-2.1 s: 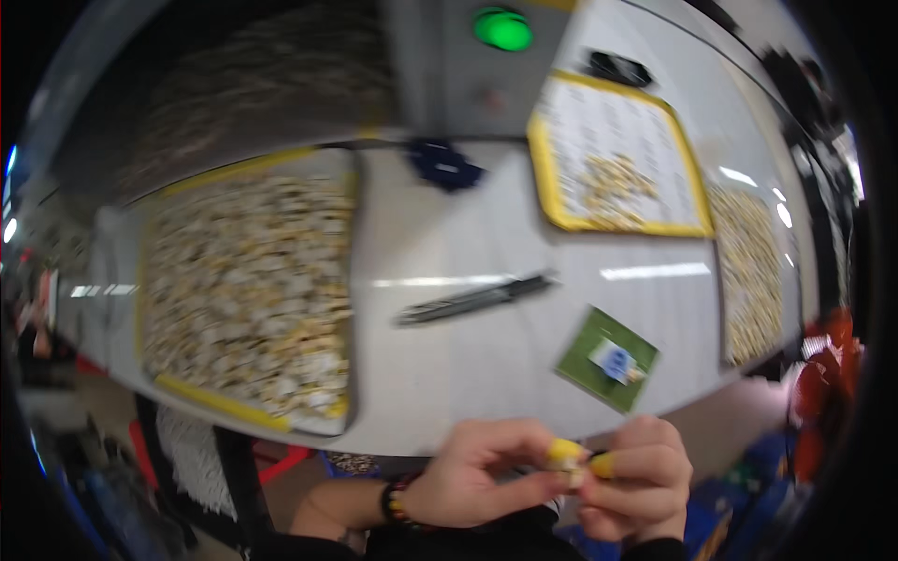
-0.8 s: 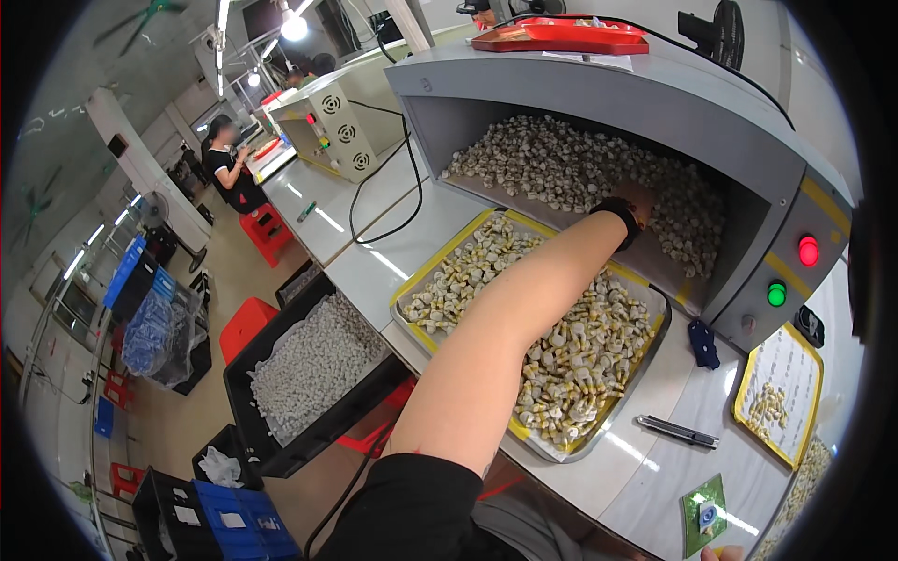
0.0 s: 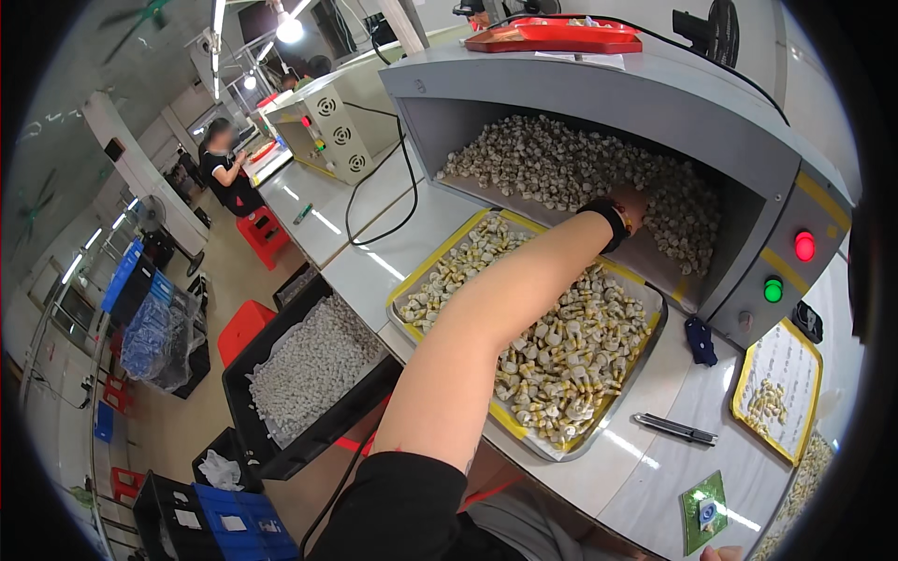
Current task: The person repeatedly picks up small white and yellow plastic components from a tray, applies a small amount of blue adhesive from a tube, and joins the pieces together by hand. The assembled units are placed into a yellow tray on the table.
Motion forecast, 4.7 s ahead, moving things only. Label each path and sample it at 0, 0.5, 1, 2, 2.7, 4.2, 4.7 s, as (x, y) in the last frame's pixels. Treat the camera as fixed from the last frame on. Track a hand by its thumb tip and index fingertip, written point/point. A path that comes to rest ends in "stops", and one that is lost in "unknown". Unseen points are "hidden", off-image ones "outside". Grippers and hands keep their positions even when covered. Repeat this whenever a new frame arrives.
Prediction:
white plastic figure torso: hidden hidden (611, 541) (633, 531) (640, 540) (644, 558) (637, 531)
white and yellow plastic limb: hidden hidden hidden hidden (713, 517) hidden (639, 536)
left hand: (620, 226)/(621, 219) (646, 215)/(646, 196) (606, 544)/(626, 542) (630, 523)/(636, 542) (648, 530)/(636, 544) (654, 541)/outside (639, 521)/(641, 534)
right hand: (713, 556)/(718, 541) outside (773, 440)/(770, 432) (708, 532)/(719, 519) (704, 544)/(716, 523) (672, 552)/(677, 542) unknown

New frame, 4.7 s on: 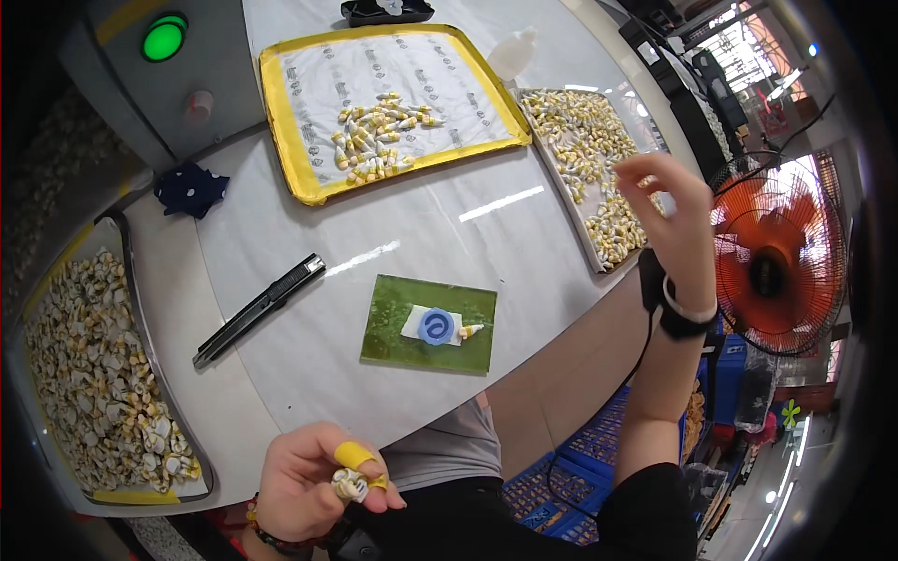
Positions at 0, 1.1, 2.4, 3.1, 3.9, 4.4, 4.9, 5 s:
white plastic figure torso: (348, 485) (349, 468) (412, 509) (409, 500) (401, 505) (417, 504) hidden hidden
white and yellow plastic limb: (359, 485) (350, 452) (441, 520) (438, 511) (420, 524) (436, 520) hidden hidden
white and yellow plastic limb: hidden (465, 333) (421, 491) (415, 488) (398, 511) (420, 508) hidden hidden
left hand: (319, 495)/(370, 459) (288, 468)/(382, 446) (427, 521)/(408, 491) (430, 516)/(408, 486) (411, 525)/(413, 496) (425, 517)/(423, 498) (46, 358)/(23, 313) (37, 257)/(29, 223)
right hand: (628, 187)/(624, 169) (498, 339)/(481, 322) (431, 496)/(441, 494) (427, 488)/(436, 486) (428, 517)/(416, 504) (430, 511)/(429, 506) (482, 466)/(474, 447) (488, 462)/(480, 444)

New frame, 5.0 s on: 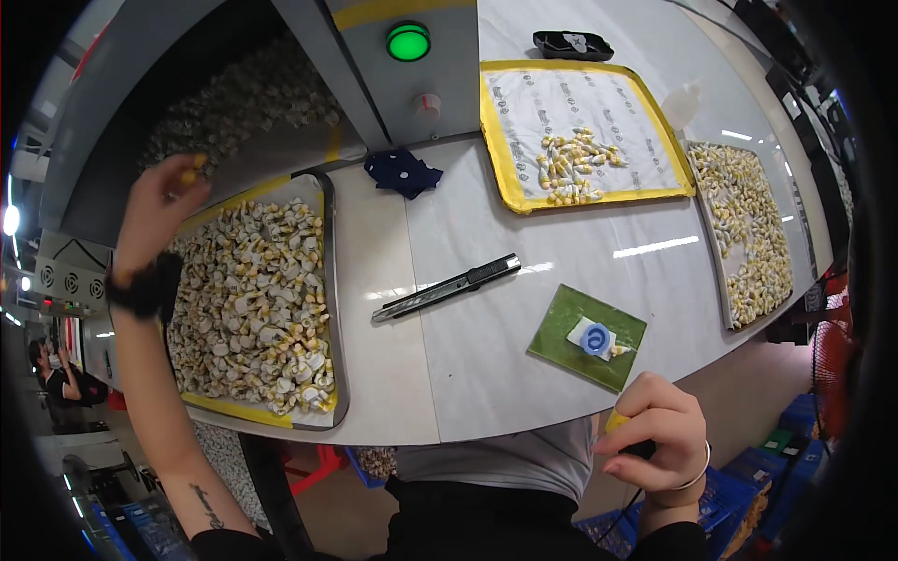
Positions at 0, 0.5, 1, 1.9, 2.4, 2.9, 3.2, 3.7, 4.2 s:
white plastic figure torso: hidden hidden (426, 436) (455, 463) (475, 465) (515, 465) (519, 475) (524, 479) (522, 485)
white and yellow plastic limb: hidden hidden (596, 158) hidden hidden (564, 447) (557, 462) (546, 482) (536, 499)
left hand: (204, 190)/(198, 159) (199, 140)/(210, 150) (424, 446)/(454, 443) (409, 476)/(478, 451) (438, 476)/(497, 448) (485, 441)/(529, 464) (506, 440)/(539, 474) (512, 455)/(541, 469) (530, 508)/(535, 460)
right hand: (596, 469)/(599, 449) (675, 418)/(682, 406) (617, 160)/(610, 154) (632, 318)/(634, 306) (621, 372)/(604, 350) (600, 440)/(585, 424) (557, 458)/(548, 449) (554, 456)/(542, 450) (566, 487)/(557, 495)

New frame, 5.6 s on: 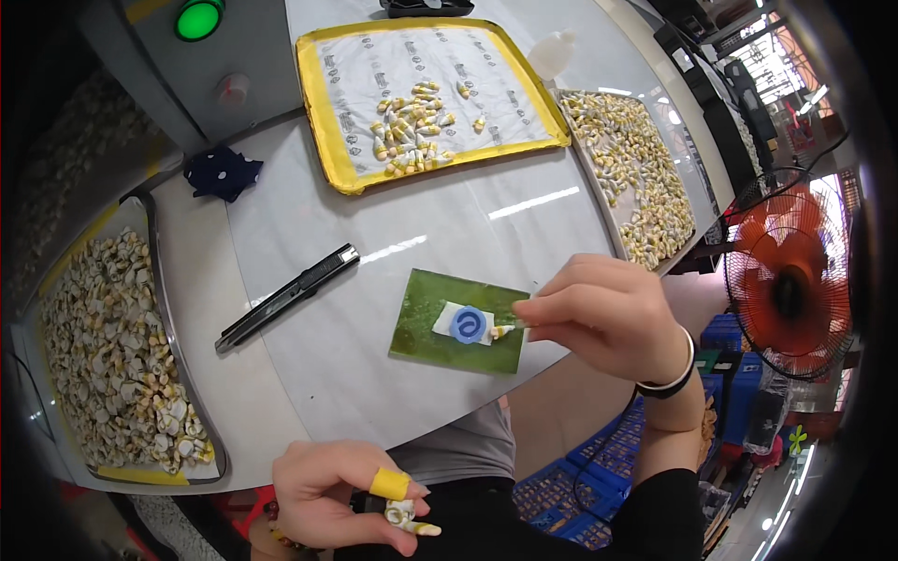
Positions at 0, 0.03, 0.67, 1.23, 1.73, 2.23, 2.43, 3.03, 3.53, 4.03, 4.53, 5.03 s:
white plastic figure torso: (400, 513) (402, 515) (394, 515) (389, 513) (423, 506) (430, 508) (432, 514) (431, 498) (422, 498) (430, 499) (434, 502) (441, 494)
white and yellow plastic limb: (425, 529) (427, 531) (421, 531) (416, 531) (455, 512) (461, 517) (459, 524) (462, 511) (441, 519) (450, 521) (453, 522) (458, 510)
white and yellow plastic limb: (521, 323) (511, 323) hidden hidden (462, 472) (442, 497) (441, 506) (446, 488) (426, 503) (435, 503) (441, 504) (447, 493)
left hand: (417, 540)/(408, 486) (419, 541)/(412, 487) (411, 543)/(407, 488) (409, 542)/(397, 489) (447, 522)/(426, 477) (449, 527)/(432, 490) (451, 532)/(428, 498) (451, 501)/(429, 476) (427, 518)/(421, 473) (430, 520)/(425, 489) (436, 524)/(430, 489) (443, 511)/(427, 487)
right hand: (547, 321)/(541, 298) (534, 326)/(527, 304) (517, 337)/(501, 332) (518, 343)/(504, 326) (480, 451)/(481, 448) (452, 491)/(457, 489) (452, 498)/(457, 495) (457, 499)/(460, 489) (458, 502)/(449, 491) (454, 524)/(443, 502) (459, 524)/(449, 501) (448, 509)/(437, 494)

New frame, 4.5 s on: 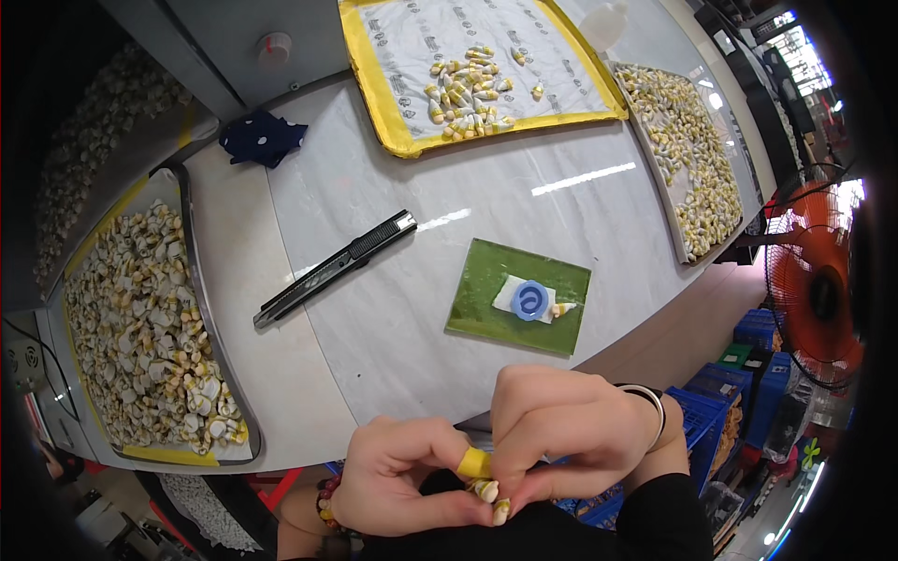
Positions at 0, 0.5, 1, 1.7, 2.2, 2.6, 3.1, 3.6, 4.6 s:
white plastic figure torso: hidden hidden hidden hidden (393, 492) (403, 471) (416, 446) (411, 426) (422, 443)
white and yellow plastic limb: (537, 91) (537, 91) (537, 91) (537, 91) (530, 83) (482, 150) (391, 288) hidden hidden
left hand: (481, 512)/(478, 476) (490, 499)/(475, 473) (74, 269)/(66, 255) (53, 211)/(58, 195) (407, 515)/(421, 481) (361, 486)/(415, 455) (396, 459)/(430, 415) (384, 444)/(431, 400) (395, 463)/(436, 415)
right hand: (507, 513)/(500, 490) (497, 497)/(488, 482) (561, 451)/(575, 425) (638, 374)/(655, 369) (548, 86)/(541, 77) (564, 146)/(542, 133) (553, 244)/(531, 227) (421, 272)/(417, 261) (567, 313)/(559, 291)

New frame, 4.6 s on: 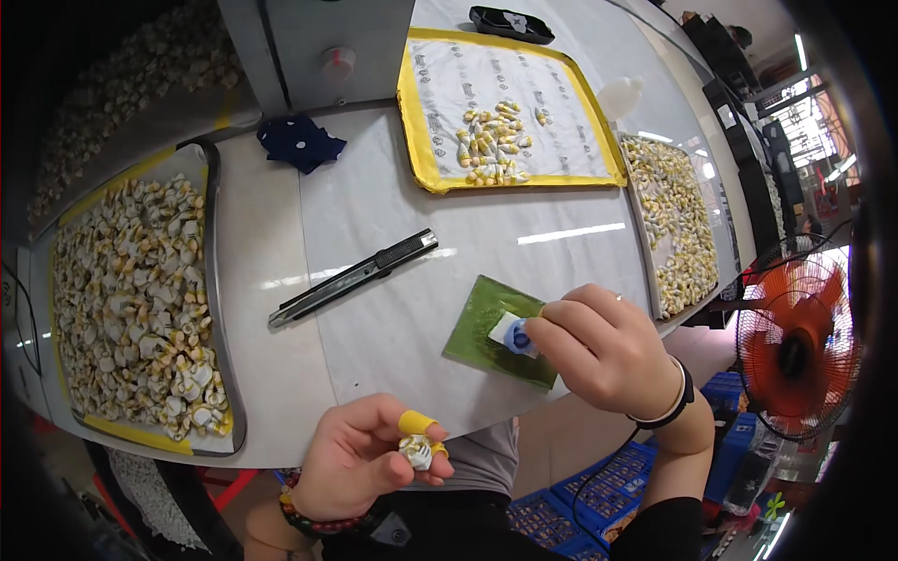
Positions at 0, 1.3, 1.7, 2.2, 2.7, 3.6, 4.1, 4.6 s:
white plastic figure torso: (415, 452) (474, 479) (432, 470) (409, 446) (413, 459) (401, 486) (448, 511) (466, 500)
white and yellow plastic limb: hidden hidden (447, 471) (417, 450) (421, 464) (414, 501) (480, 521) (496, 508)
white and yellow plastic limb: hidden hidden hidden hidden (543, 348) (523, 434) (504, 491) (485, 484)
left hand: (391, 467)/(428, 428) (457, 471)/(475, 468) (431, 477)/(435, 454) (395, 459)/(416, 427) (395, 476)/(424, 435) (403, 516)/(416, 460) (459, 522)/(463, 483) (479, 513)/(470, 483)
right hand: (552, 350)/(548, 329) (502, 469)/(502, 448) (664, 319)/(676, 291) (653, 247)/(659, 244) (569, 361)/(559, 344) (557, 365)/(547, 341) (509, 482)/(535, 482) (490, 483)/(515, 485)

